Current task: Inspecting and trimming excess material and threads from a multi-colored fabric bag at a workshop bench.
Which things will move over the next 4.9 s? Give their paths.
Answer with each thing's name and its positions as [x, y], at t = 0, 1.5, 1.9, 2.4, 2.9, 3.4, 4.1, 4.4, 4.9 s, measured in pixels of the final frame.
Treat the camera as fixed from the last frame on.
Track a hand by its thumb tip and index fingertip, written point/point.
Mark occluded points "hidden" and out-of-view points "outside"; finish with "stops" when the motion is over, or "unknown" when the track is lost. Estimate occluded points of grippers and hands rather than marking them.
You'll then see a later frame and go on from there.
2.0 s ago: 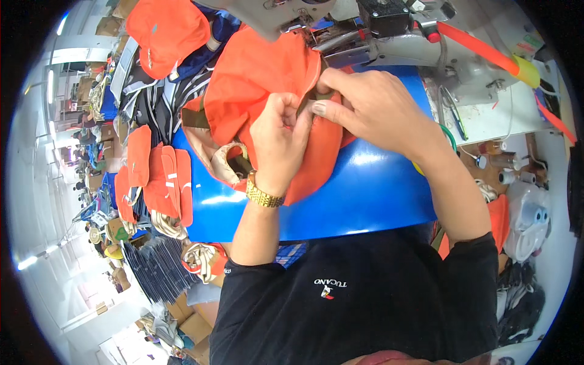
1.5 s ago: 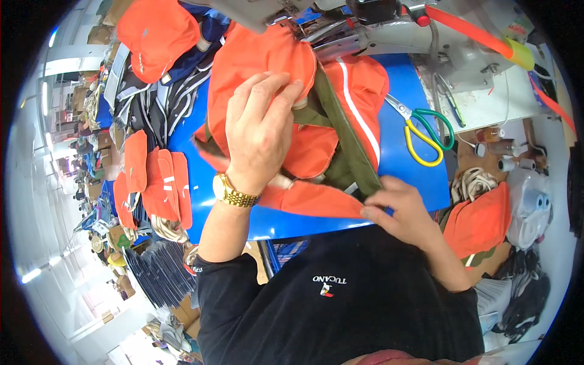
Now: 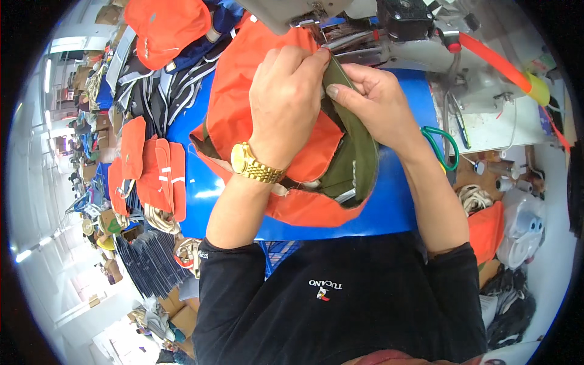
orange fabric bag with olive lining: [283, 123] [275, 115] [272, 118] [271, 118] [286, 136] [286, 150] [286, 138] stops
left hand: [317, 71]/[326, 54] [305, 116]/[310, 97] [331, 98]/[332, 86] [332, 96]/[319, 98] [301, 176]/[283, 179] [274, 183]/[277, 175] [341, 186]/[334, 170] [340, 196]/[344, 181] [350, 218]/[357, 193]
right hand: [333, 90]/[325, 86] [345, 98]/[340, 95] [347, 93]/[335, 88] [354, 93]/[350, 81] [354, 216]/[366, 208] [330, 153]/[377, 95] [356, 186]/[352, 178] [354, 189]/[356, 189] [357, 215]/[350, 213]

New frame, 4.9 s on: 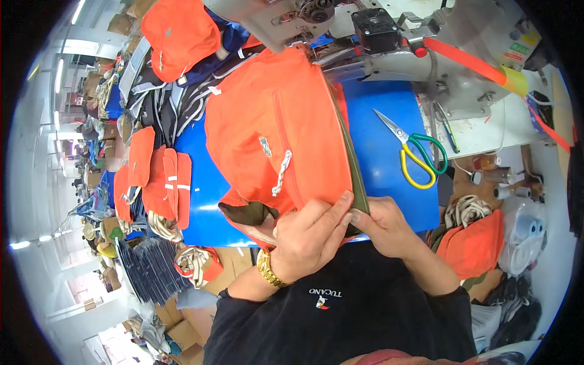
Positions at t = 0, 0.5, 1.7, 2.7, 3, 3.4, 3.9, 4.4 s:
orange fabric bag with olive lining: [283, 141] [281, 128] [267, 113] [278, 146] [279, 139] [276, 135] stops
left hand: [342, 217]/[348, 192] [341, 176]/[346, 154] [402, 256]/[420, 249] [360, 231]/[354, 227] [361, 225]/[356, 220] [327, 131]/[300, 102] [302, 116]/[318, 95] [311, 113]/[324, 96]
right hand: [348, 214]/[343, 215] [346, 176]/[345, 188] [344, 113]/[355, 116] [339, 181]/[332, 157] [354, 181]/[352, 168] [340, 160]/[342, 150] [344, 166]/[356, 169] [351, 164]/[343, 155]

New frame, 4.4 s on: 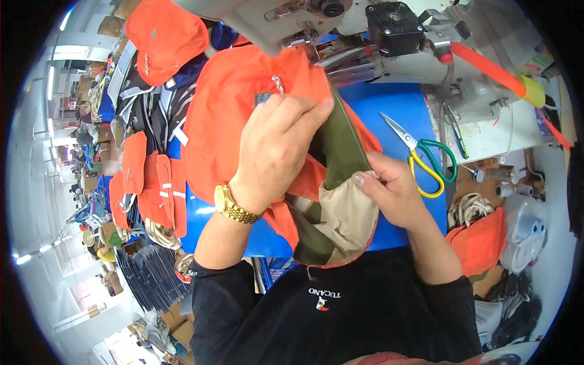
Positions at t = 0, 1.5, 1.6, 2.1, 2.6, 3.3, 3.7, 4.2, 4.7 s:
orange fabric bag with olive lining: [274, 146] [264, 140] [264, 137] [267, 138] [278, 155] [277, 153] [277, 151] [277, 151] [271, 145]
left hand: [313, 122]/[328, 104] [310, 92]/[323, 76] [312, 89]/[323, 74] [291, 141]/[291, 113] [301, 147]/[303, 118] [315, 136]/[324, 115] [321, 134]/[325, 110] [320, 114]/[327, 98] [321, 110]/[320, 80]
right hand: [357, 177]/[348, 167] [344, 116]/[331, 103] [345, 114]/[331, 101] [379, 156]/[384, 153] [363, 150]/[368, 125] [329, 102]/[341, 108] [332, 96]/[339, 101] [326, 88]/[308, 87] [332, 106]/[327, 105]

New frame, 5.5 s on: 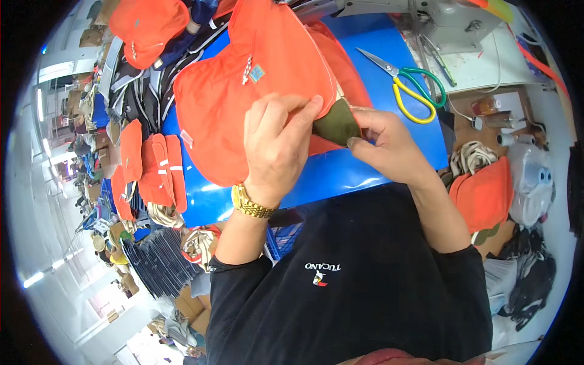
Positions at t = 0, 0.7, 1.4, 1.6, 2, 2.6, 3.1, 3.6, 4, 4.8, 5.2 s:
orange fabric bag with olive lining: [265, 96] [261, 86] [245, 73] [239, 69] [240, 71] [245, 70] [250, 77] [255, 83] [267, 113] [266, 97] [262, 83]
left hand: [306, 118]/[319, 100] [309, 116]/[316, 95] [291, 59]/[298, 38] [285, 46]/[292, 27] [260, 55]/[275, 29] [270, 44]/[286, 25] [274, 46]/[285, 22] [300, 104]/[266, 61] [344, 196]/[325, 205] [369, 156]/[347, 169] [361, 116]/[339, 132]
right hand: [349, 140]/[343, 133] [337, 123]/[340, 128] [318, 65]/[310, 66] [311, 50]/[304, 50] [313, 49]/[311, 47] [318, 54]/[322, 60] [322, 59]/[327, 62] [319, 59]/[327, 65] [310, 68]/[306, 68] [301, 45]/[285, 41] [332, 31]/[321, 20]

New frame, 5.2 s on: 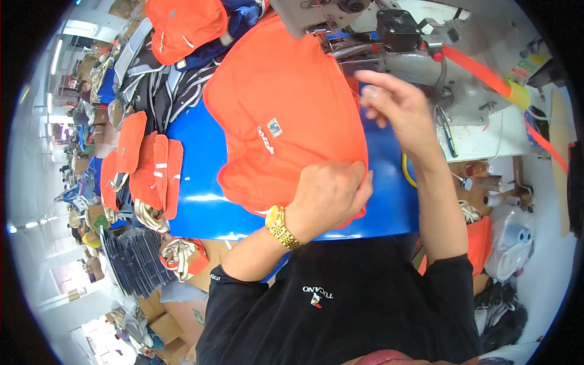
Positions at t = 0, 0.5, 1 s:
left hand: [370, 176]/[347, 186] [380, 177]/[362, 184] [382, 186]/[363, 186]
right hand: [366, 92]/[357, 76] [425, 58]/[419, 62] [454, 57]/[434, 61]

